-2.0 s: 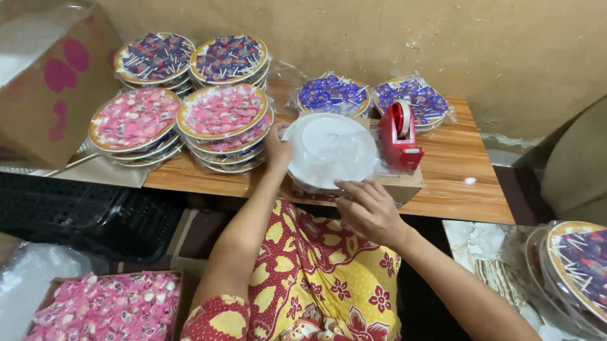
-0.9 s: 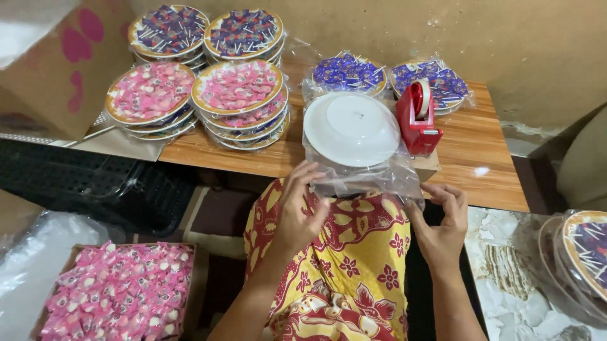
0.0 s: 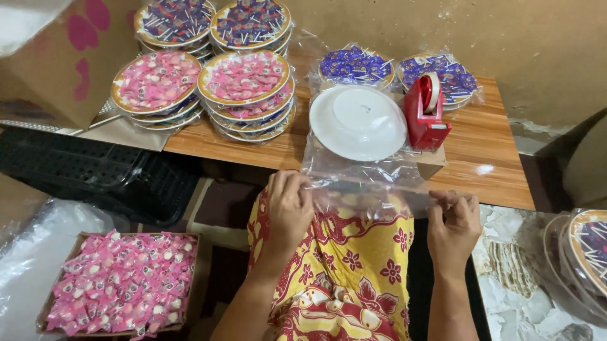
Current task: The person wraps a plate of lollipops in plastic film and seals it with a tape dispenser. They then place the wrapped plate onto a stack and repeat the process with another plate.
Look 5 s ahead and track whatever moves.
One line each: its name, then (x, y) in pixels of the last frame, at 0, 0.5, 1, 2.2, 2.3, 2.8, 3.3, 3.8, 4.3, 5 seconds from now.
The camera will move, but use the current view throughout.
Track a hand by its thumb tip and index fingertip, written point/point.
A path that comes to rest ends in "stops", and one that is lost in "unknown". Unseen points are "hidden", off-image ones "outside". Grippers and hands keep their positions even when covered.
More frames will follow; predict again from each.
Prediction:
clear plastic bag: (362, 166) (360, 167) (358, 166) (359, 165) (356, 165) (352, 157) (352, 158) (351, 160) (345, 162) (346, 166)
left hand: (304, 186)/(309, 187) (307, 185)/(312, 185) (318, 181)/(320, 178) (319, 184)/(317, 176) (313, 186)/(317, 181) (302, 186)/(311, 180) (292, 183)/(298, 182) (295, 187)/(297, 185) (294, 205)/(290, 178) (290, 179)/(276, 151)
right hand: (435, 201)/(433, 192) (434, 207)/(427, 206) (339, 222)/(329, 197) (380, 164)/(394, 143) (383, 154)/(380, 148) (334, 156)/(329, 124) (318, 147)/(326, 116) (330, 140)/(338, 117) (355, 239)/(346, 224) (389, 181)/(390, 180)

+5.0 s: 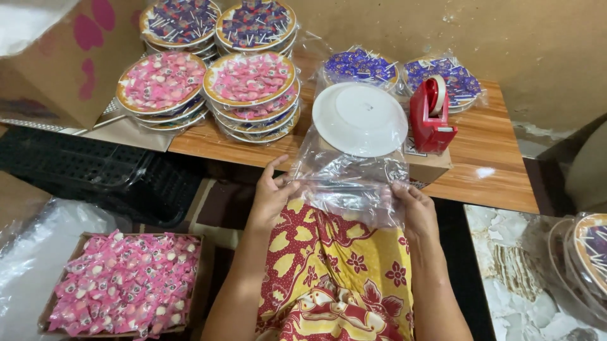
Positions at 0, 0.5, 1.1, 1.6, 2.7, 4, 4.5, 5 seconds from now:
left hand: (296, 183)/(283, 154) (297, 182)/(287, 155) (301, 187)/(305, 184) (298, 191)/(299, 184) (381, 179)/(392, 166) (366, 214)/(370, 200) (307, 207)/(321, 195) (329, 216)/(358, 191)
right hand: (395, 187)/(396, 185) (405, 193)/(408, 194) (338, 132)/(347, 110) (354, 187)/(349, 159) (402, 213)/(395, 220) (386, 180)/(378, 165) (391, 175)/(379, 164) (389, 176)/(379, 163)

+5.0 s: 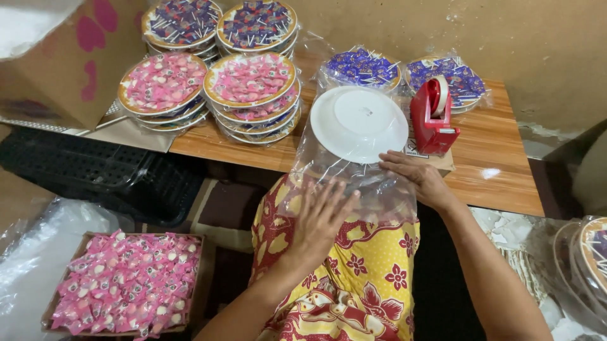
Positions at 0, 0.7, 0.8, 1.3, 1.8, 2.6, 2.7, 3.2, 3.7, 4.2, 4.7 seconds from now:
clear plastic bag: (355, 170) (347, 159) (347, 158) (347, 160) (346, 162) (343, 161) (343, 162) (355, 170) (360, 168) (368, 159) (370, 158)
left hand: (327, 217)/(357, 192) (330, 188)/(332, 180) (329, 187)/(329, 177) (321, 189)/(314, 170) (325, 191)/(317, 173) (336, 193)/(334, 177) (340, 194)/(338, 177) (337, 170)/(344, 143) (338, 170)/(342, 154) (332, 145)/(333, 146) (349, 151)/(350, 153)
right hand: (389, 176)/(379, 163) (395, 167)/(392, 164) (391, 162)/(388, 161) (383, 153)/(381, 153) (373, 154)/(373, 161) (353, 179)/(349, 156) (355, 172)/(348, 158) (372, 172)/(366, 154) (371, 174)/(363, 161) (373, 174)/(370, 156) (379, 179)/(374, 157)

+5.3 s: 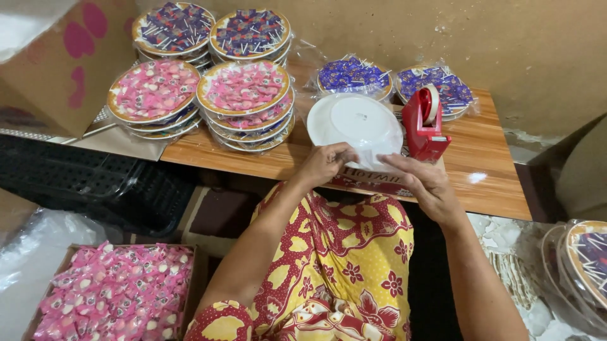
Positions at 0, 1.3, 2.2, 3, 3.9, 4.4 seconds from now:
left hand: (354, 156)/(356, 160) (355, 139)/(356, 143) (362, 175)/(361, 155) (364, 166)/(370, 148) (370, 162)/(375, 153) (377, 149)/(370, 133)
right hand: (398, 183)/(387, 155) (381, 163)/(374, 164) (376, 163)/(360, 165) (371, 144)/(364, 158) (404, 133)/(414, 102) (377, 148)/(374, 147)

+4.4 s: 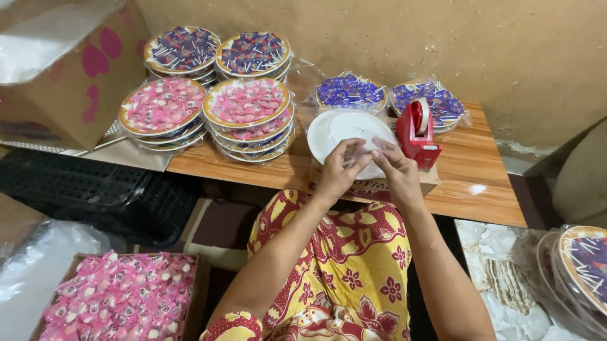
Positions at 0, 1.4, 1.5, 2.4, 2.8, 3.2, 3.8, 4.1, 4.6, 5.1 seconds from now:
left hand: (372, 156)/(365, 142) (358, 152)/(362, 145) (358, 153)/(361, 144) (366, 147)/(367, 150) (368, 145)/(363, 144) (373, 162)/(377, 148) (373, 162)/(376, 161) (367, 166)/(375, 162) (368, 170)/(373, 158) (367, 166)/(367, 165)
right hand: (371, 155)/(368, 154) (375, 151)/(370, 150) (373, 149)/(373, 143) (380, 154)/(379, 148) (380, 152)/(391, 143) (377, 163)/(380, 148) (384, 164)/(387, 165) (383, 162)/(385, 158) (382, 169)/(380, 159) (383, 170)/(384, 167)

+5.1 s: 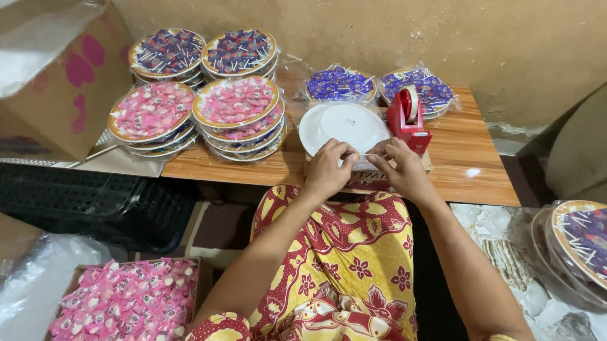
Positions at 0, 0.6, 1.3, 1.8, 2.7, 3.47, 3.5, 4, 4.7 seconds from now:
left hand: (355, 158)/(355, 157) (360, 154)/(357, 157) (355, 161)/(357, 156) (353, 157)/(354, 151) (354, 157)/(356, 160) (347, 162)/(340, 161) (348, 162)/(339, 160) (345, 151)/(335, 160) (337, 147)/(333, 144)
right hand: (370, 160)/(371, 158) (373, 157)/(375, 153) (373, 161)/(371, 157) (370, 161)/(367, 156) (369, 165)/(368, 159) (364, 168)/(366, 166) (364, 169)/(365, 166) (365, 156)/(374, 165) (362, 144)/(373, 154)

